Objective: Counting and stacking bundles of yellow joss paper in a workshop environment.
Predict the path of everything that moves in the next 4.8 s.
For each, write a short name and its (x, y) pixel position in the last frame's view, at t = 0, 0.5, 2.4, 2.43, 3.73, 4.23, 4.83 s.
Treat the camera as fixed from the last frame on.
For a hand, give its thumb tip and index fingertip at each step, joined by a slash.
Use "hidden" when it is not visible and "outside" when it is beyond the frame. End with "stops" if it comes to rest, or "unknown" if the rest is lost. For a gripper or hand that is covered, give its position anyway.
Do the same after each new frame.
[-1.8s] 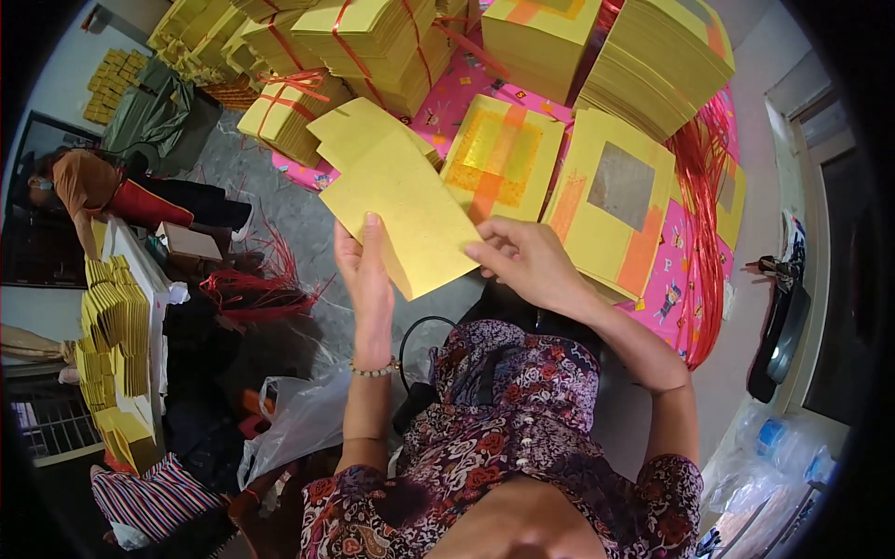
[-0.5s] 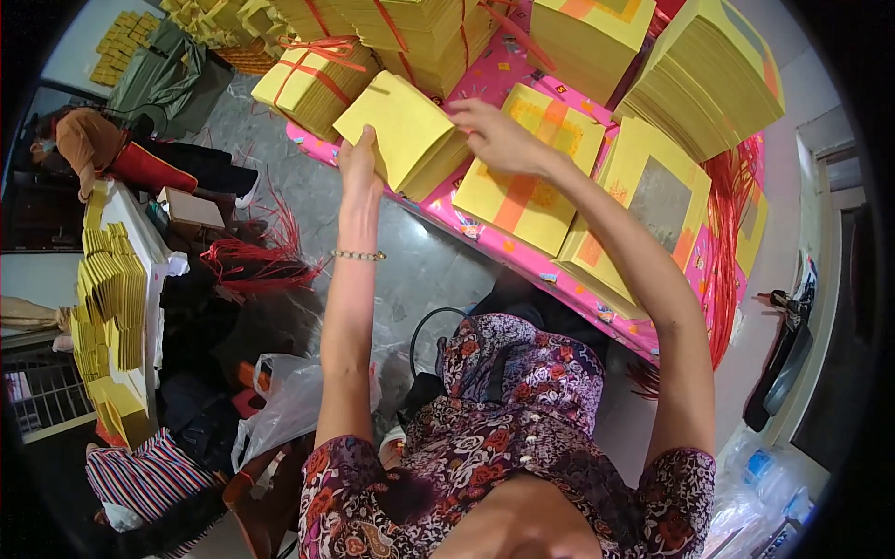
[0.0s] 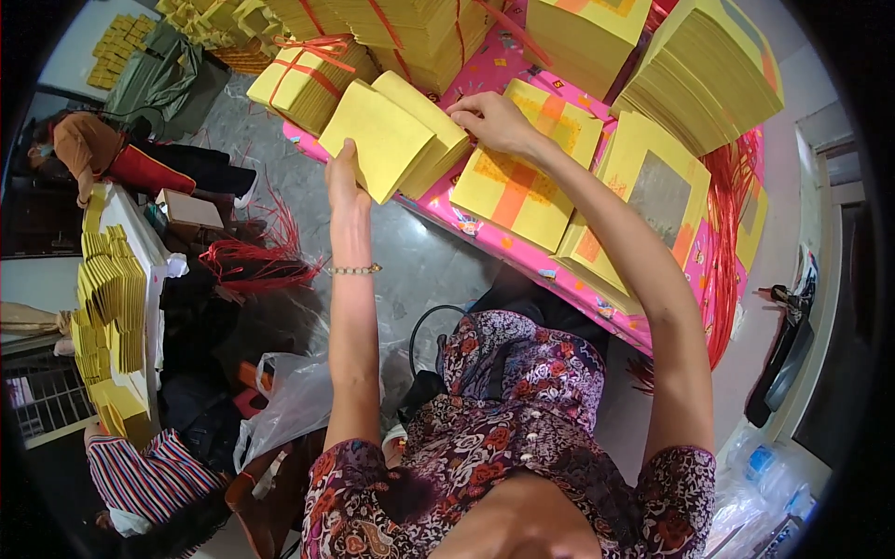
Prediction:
yellow joss paper sheaf with gold foil: (378, 140) (383, 143) (406, 129) (405, 131) (413, 134) (415, 131) (425, 138)
left hand: (349, 141)/(351, 134) (354, 145)/(363, 138) (382, 124)/(370, 121) (382, 123)/(370, 121) (443, 124)/(422, 92) (419, 114)/(402, 83) (481, 208)/(488, 190)
right hand: (455, 116)/(452, 111) (452, 117)/(449, 110) (446, 114)/(444, 108) (445, 113)/(442, 105) (514, 224)/(528, 202) (522, 222)/(528, 200) (524, 210)/(529, 204)

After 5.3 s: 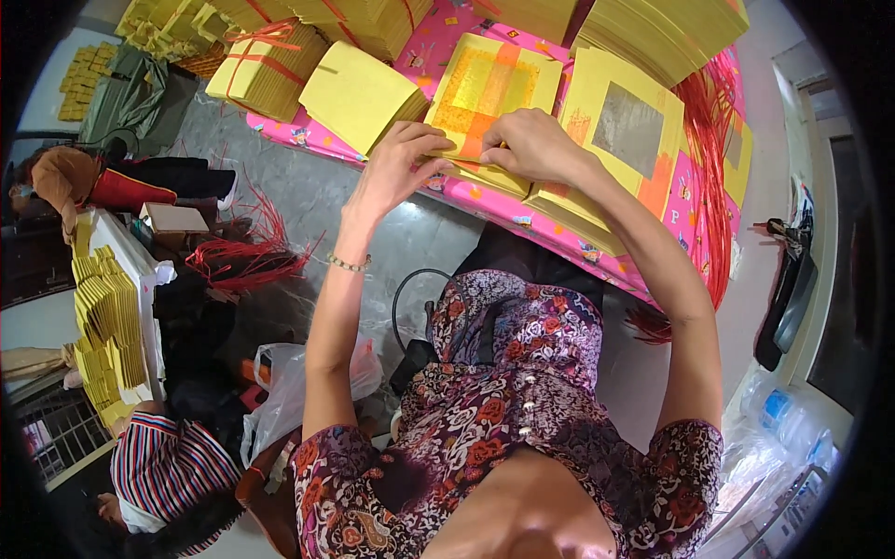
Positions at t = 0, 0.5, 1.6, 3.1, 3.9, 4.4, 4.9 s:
yellow joss paper sheaf with gold foil: (492, 98) (498, 86) (608, 138) (608, 160) (621, 171) (620, 175) (604, 185)
left hand: (443, 163)/(447, 145) (458, 150)/(469, 133) (552, 144)/(526, 85) (584, 130)/(586, 103) (589, 165)/(581, 118) (591, 166)/(582, 117) (572, 161)/(567, 116)
right hand: (487, 159)/(491, 153) (491, 146)/(498, 144) (579, 195)/(569, 137) (617, 150)/(608, 130) (610, 178)/(626, 135) (606, 183)/(623, 134) (633, 150)/(622, 135)

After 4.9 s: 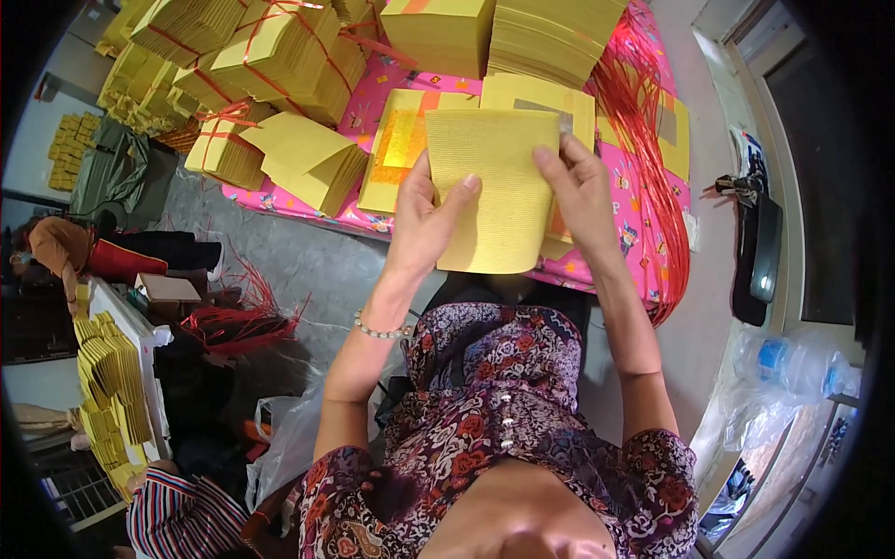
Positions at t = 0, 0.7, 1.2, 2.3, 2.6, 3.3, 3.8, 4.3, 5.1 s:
yellow joss paper sheaf with gold foil: (492, 187) (490, 185) (450, 147) (282, 151) (301, 159) stops
left hand: (478, 178)/(469, 141) (465, 171)/(462, 138) (433, 143)/(425, 118) (262, 160)/(261, 149) (286, 163)/(286, 157) (296, 159)/(293, 155) (302, 167)/(270, 175) (300, 169)/(279, 165) (318, 165)/(272, 173)
right hand: (532, 153)/(524, 143) (516, 175)/(507, 172) (493, 184)/(486, 179) (362, 161)/(341, 135) (362, 170)/(360, 164) (359, 140)/(351, 136) (328, 143)/(330, 125) (327, 142)/(322, 136) (330, 139)/(339, 139)

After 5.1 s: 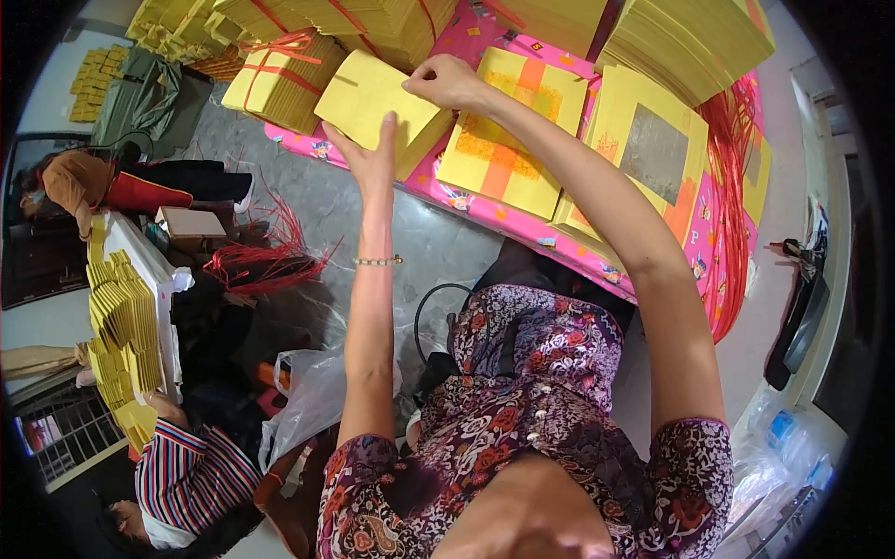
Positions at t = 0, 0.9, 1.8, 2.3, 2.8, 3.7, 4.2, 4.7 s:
yellow joss paper sheaf with gold foil: (513, 136) (513, 136) (513, 136) (516, 128) (518, 127) (510, 79) (644, 128) (672, 159)
left hand: (389, 117)/(329, 116) (423, 147)/(357, 123) (427, 167)/(404, 144) (466, 185)/(467, 171) unknown
right hand: (405, 88)/(413, 88) (406, 97)/(422, 98) (509, 205)/(509, 160) (511, 182)/(523, 173) (508, 180)/(522, 171) (568, 111)/(585, 74) (626, 175)/(622, 112) (639, 197)/(657, 150)

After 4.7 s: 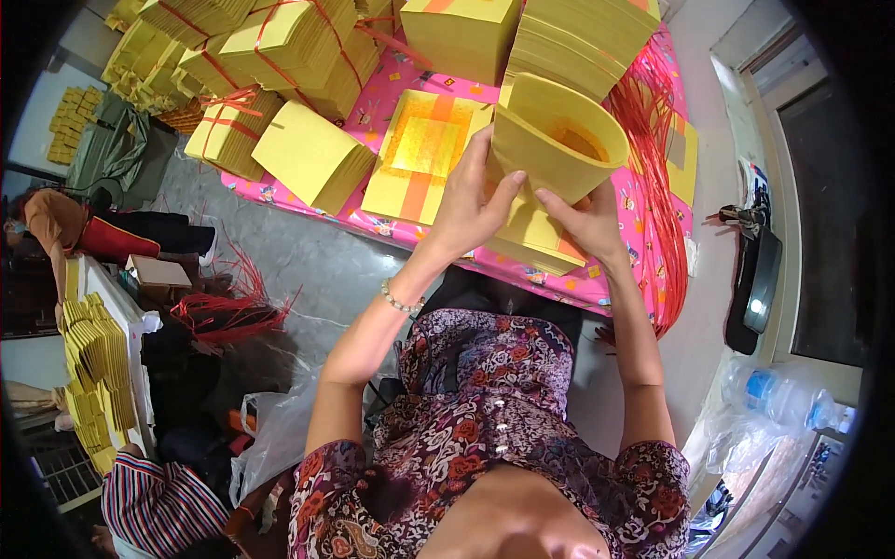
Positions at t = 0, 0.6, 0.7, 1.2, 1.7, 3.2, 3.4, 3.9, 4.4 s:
yellow joss paper sheaf with gold foil: (552, 147) (532, 154) (530, 155) (530, 156) (538, 167) (493, 179) (490, 174) (465, 161) (440, 155)
left hand: (519, 174)/(508, 129) (506, 136)/(516, 115) (505, 140)/(515, 117) (515, 151)/(513, 114) (516, 165)/(511, 126) (470, 165)/(467, 133) (467, 162)/(467, 135) (440, 150)/(439, 124) (416, 153)/(408, 124)
right hand: (541, 194)/(555, 149) (550, 166)/(546, 140) (551, 165)/(545, 141) (547, 174)/(541, 143) (550, 175)/(547, 146) (520, 166)/(518, 173) (510, 171)/(510, 183) (497, 201)/(504, 209) (497, 191)/(509, 198)

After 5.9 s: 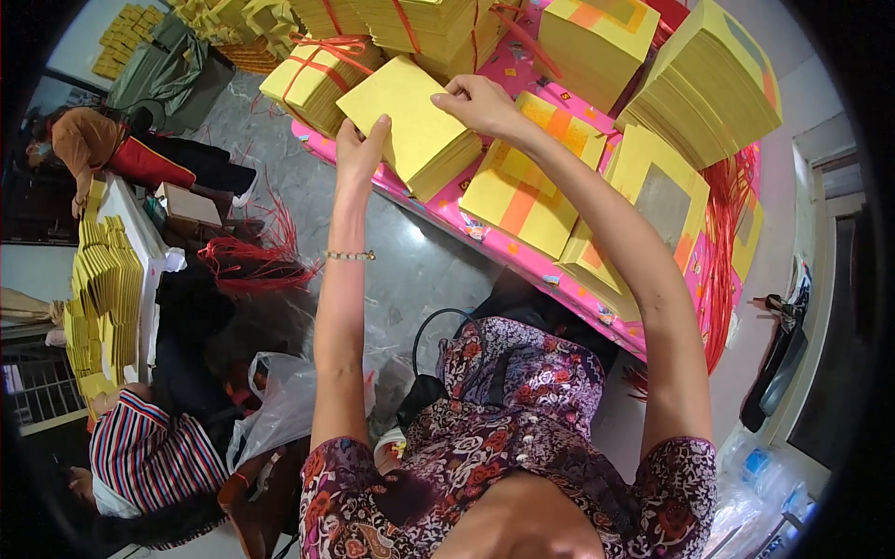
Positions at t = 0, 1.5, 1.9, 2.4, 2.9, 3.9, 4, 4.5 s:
yellow joss paper sheaf with gold foil: (403, 117) (410, 121) (409, 125) (411, 127) stops
left hand: (385, 117)/(375, 113) (383, 120)/(382, 118) (382, 123)/(379, 118) (391, 127)/(381, 120) (397, 127)/(378, 121) (434, 123)/(429, 93) stops
right hand: (433, 100)/(448, 101) (448, 110)/(449, 110) (447, 113)/(452, 111) (448, 105)/(452, 113) (451, 114)/(459, 110) (453, 126)/(451, 102) (453, 127)/(451, 103) (502, 194)/(516, 164)

